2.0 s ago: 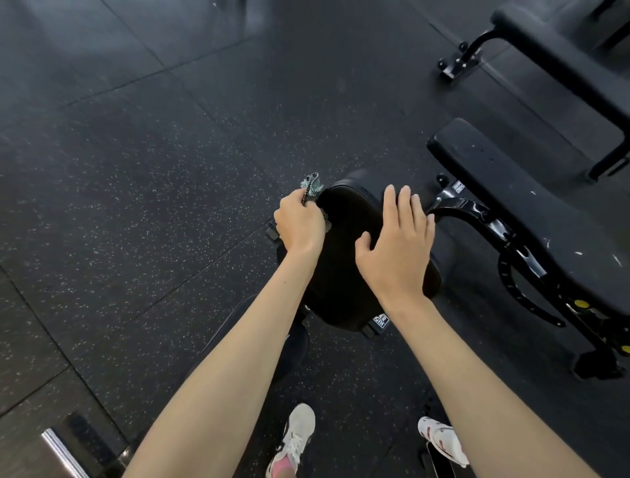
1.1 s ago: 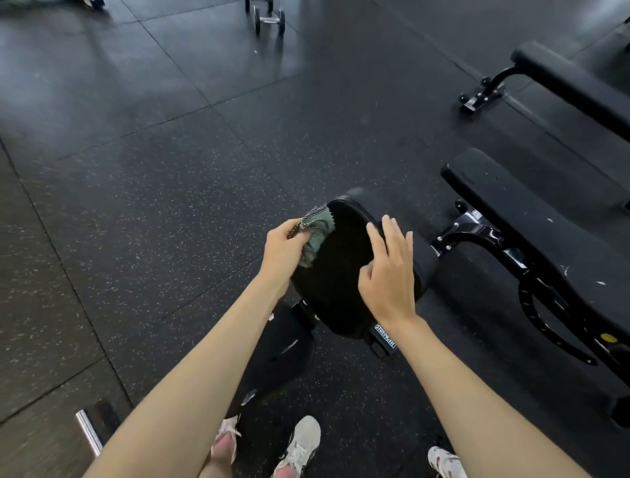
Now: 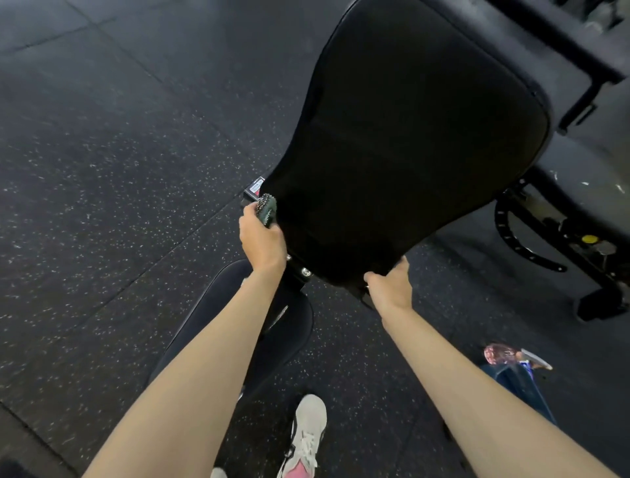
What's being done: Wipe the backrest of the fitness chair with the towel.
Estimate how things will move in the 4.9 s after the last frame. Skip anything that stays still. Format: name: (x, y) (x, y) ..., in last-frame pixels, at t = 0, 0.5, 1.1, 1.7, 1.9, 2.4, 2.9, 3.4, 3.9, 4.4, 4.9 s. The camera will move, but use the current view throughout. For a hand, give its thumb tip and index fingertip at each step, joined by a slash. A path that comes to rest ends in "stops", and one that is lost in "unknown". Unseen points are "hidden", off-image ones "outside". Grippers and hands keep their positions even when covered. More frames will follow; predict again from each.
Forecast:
green mesh towel: (266, 210) (342, 261) (333, 255) (304, 131) (341, 137) (322, 161) (448, 232) (438, 199) (398, 278) (419, 340) (451, 354)
left hand: (270, 221)/(263, 204) (335, 279)/(345, 253) (331, 269)/(331, 245) (303, 149)/(297, 113) (334, 157)/(325, 121) (309, 185)/(312, 143) (419, 247)/(442, 211) (426, 221)/(434, 183) (397, 266)/(396, 246) (402, 278)/(417, 274) (334, 345)/(388, 265)
right hand: (370, 276)/(404, 254) (370, 280)/(398, 249) (382, 283)/(400, 251) (421, 252)/(479, 209) (418, 246)/(475, 192) (419, 242)/(468, 192) (447, 248)/(471, 200) (454, 265)/(473, 203) (413, 287)/(406, 258) (434, 304)/(442, 315) (494, 392)/(476, 301)

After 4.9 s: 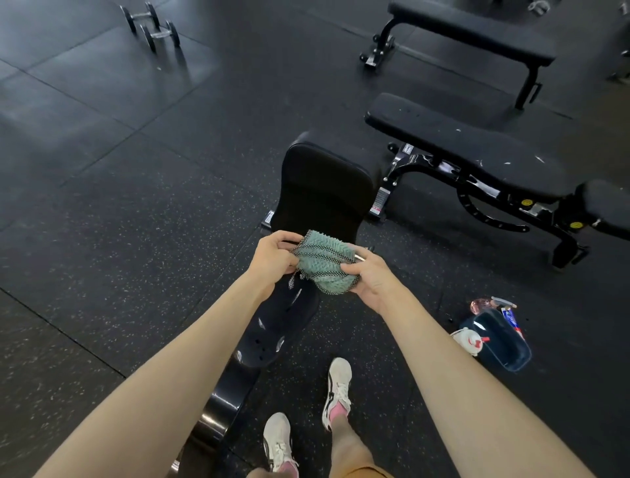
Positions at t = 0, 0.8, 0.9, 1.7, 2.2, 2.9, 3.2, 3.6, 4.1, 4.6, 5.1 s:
green mesh towel: (326, 262) (325, 234) (330, 235) (300, 235) (311, 243) (305, 238) (296, 245) (311, 256) (308, 241) (301, 243) (305, 238)
left hand: (291, 264)/(302, 241) (321, 194)/(320, 207) (323, 192)/(328, 199) (305, 228)/(303, 218) (322, 245)/(315, 238) (247, 197)/(257, 200) (315, 218)/(322, 226) (290, 240)/(294, 256) (293, 226)/(299, 224) (271, 240)/(285, 245) (248, 232)/(277, 241)
right hand: (340, 270)/(336, 247) (360, 254)/(347, 236) (346, 236)/(333, 242) (338, 236)/(335, 246) (324, 228)/(302, 229) (358, 244)/(349, 236) (338, 240)/(317, 269) (309, 245)/(301, 239) (321, 231)/(309, 215) (337, 250)/(327, 249) (333, 222)/(312, 203)

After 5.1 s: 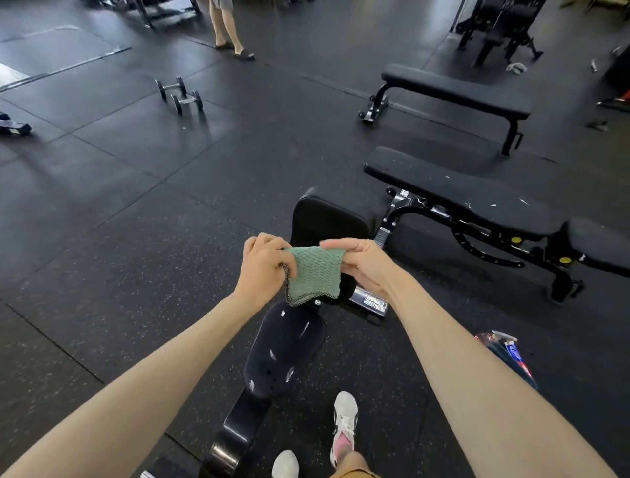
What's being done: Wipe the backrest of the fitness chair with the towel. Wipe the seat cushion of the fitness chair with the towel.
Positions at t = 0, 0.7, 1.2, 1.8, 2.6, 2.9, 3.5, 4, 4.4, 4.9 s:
green mesh towel: (314, 273) (304, 255) (313, 234) (293, 229) (292, 241) (288, 240) (270, 249) (279, 295) (278, 299) (290, 310)
left hand: (270, 269)/(292, 276) (269, 253)/(287, 242) (283, 221)/(296, 204) (282, 221)/(288, 220) (271, 250)/(284, 240) (263, 240)/(283, 238) (273, 243)/(269, 243) (280, 291)/(278, 289) (280, 295)/(279, 290) (294, 306)/(295, 303)
right hand: (335, 261)/(319, 247) (334, 239)/(317, 240) (342, 201)/(311, 215) (304, 226)/(296, 215) (312, 242)/(305, 233) (301, 225)/(298, 234) (272, 253)/(279, 244) (278, 304)/(283, 301) (306, 318)/(306, 316) (303, 314)/(301, 315)

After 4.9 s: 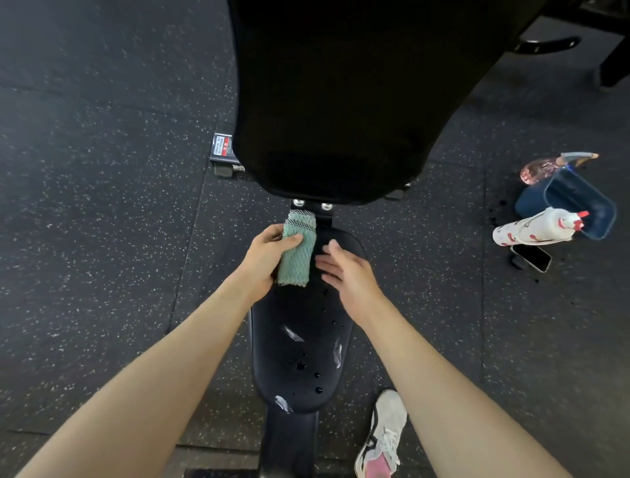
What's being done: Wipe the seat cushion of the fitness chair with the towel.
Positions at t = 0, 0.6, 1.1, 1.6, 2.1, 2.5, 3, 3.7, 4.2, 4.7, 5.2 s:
green mesh towel: (296, 248) (297, 267) (292, 250) (249, 232) (305, 224) (267, 219) (321, 220) (375, 252) (353, 228) (372, 231) (375, 289)
left hand: (302, 238)/(300, 231) (296, 243)/(265, 210) (311, 258)/(296, 241) (250, 237)/(240, 222) (293, 235)/(296, 229) (257, 231)/(256, 216) (309, 226)/(313, 214) (362, 252)/(370, 242) (337, 232)/(344, 219) (356, 235)/(367, 224) (359, 281)/(376, 276)
right hand: (326, 248)/(321, 249) (298, 288)/(295, 245) (294, 255)/(293, 250) (337, 249)/(337, 241) (348, 265)/(359, 248) (357, 271)/(370, 252) (365, 279)/(373, 258) (370, 283)/(373, 261) (369, 294)/(370, 271) (364, 302)/(365, 280) (366, 311)/(358, 296)

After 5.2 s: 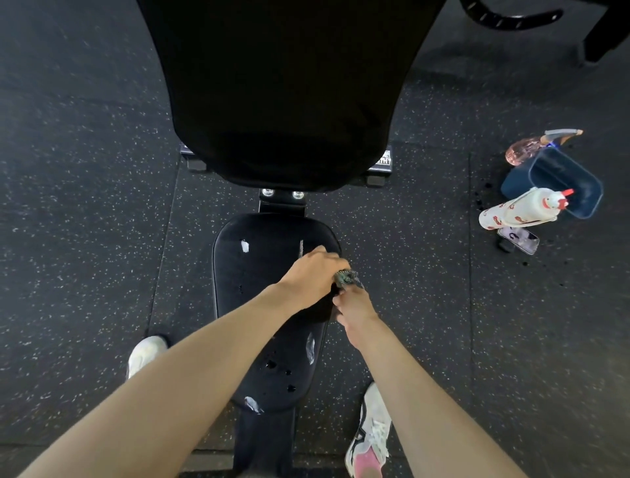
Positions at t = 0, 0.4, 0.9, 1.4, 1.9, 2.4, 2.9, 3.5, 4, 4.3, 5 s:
green mesh towel: (346, 279) (206, 220) (219, 230) (283, 236) (279, 236) (242, 236) (330, 250) (344, 257) (314, 242) (354, 280) (351, 293)
left hand: (329, 272)/(347, 266) (202, 229)/(201, 215) (202, 246)/(208, 232) (266, 242)/(271, 223) (263, 249)/(266, 231) (230, 249)/(231, 230) (319, 254)/(327, 239) (328, 261)/(338, 247) (296, 253)/(302, 231) (339, 279)/(354, 266) (340, 295)/(352, 290)
right hand: (338, 302)/(332, 288) (316, 292)/(341, 270) (320, 290)/(346, 265) (322, 289)/(344, 266) (324, 291)/(343, 267) (326, 291)/(343, 267) (330, 296)/(336, 272) (335, 290)/(332, 272) (334, 311)/(328, 287) (341, 305)/(329, 292) (339, 331)/(327, 314)

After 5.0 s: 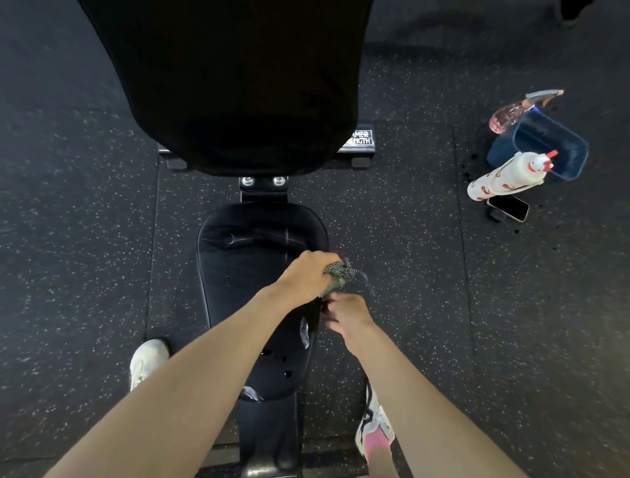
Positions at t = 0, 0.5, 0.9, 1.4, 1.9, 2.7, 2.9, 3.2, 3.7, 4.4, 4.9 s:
green mesh towel: (339, 274) (178, 249) (244, 247) (233, 239) (327, 255) (334, 287) (288, 268) (182, 277) (270, 275) (279, 275) (287, 258)
left hand: (328, 277)/(340, 270) (170, 255)/(171, 241) (224, 266)/(230, 243) (224, 251)/(226, 236) (309, 267)/(315, 243) (310, 278)/(333, 266) (286, 273)/(290, 254) (178, 287)/(180, 273) (254, 296)/(258, 271) (263, 298)/(269, 273) (272, 273)/(276, 251)
right hand: (332, 313)/(319, 298) (314, 294)/(329, 276) (317, 300)/(328, 278) (319, 300)/(325, 280) (325, 297)/(308, 286) (334, 326)/(322, 304) (332, 320)/(326, 300) (318, 315)/(326, 294) (321, 318)/(319, 294) (326, 321)/(320, 301) (329, 299)/(322, 297)

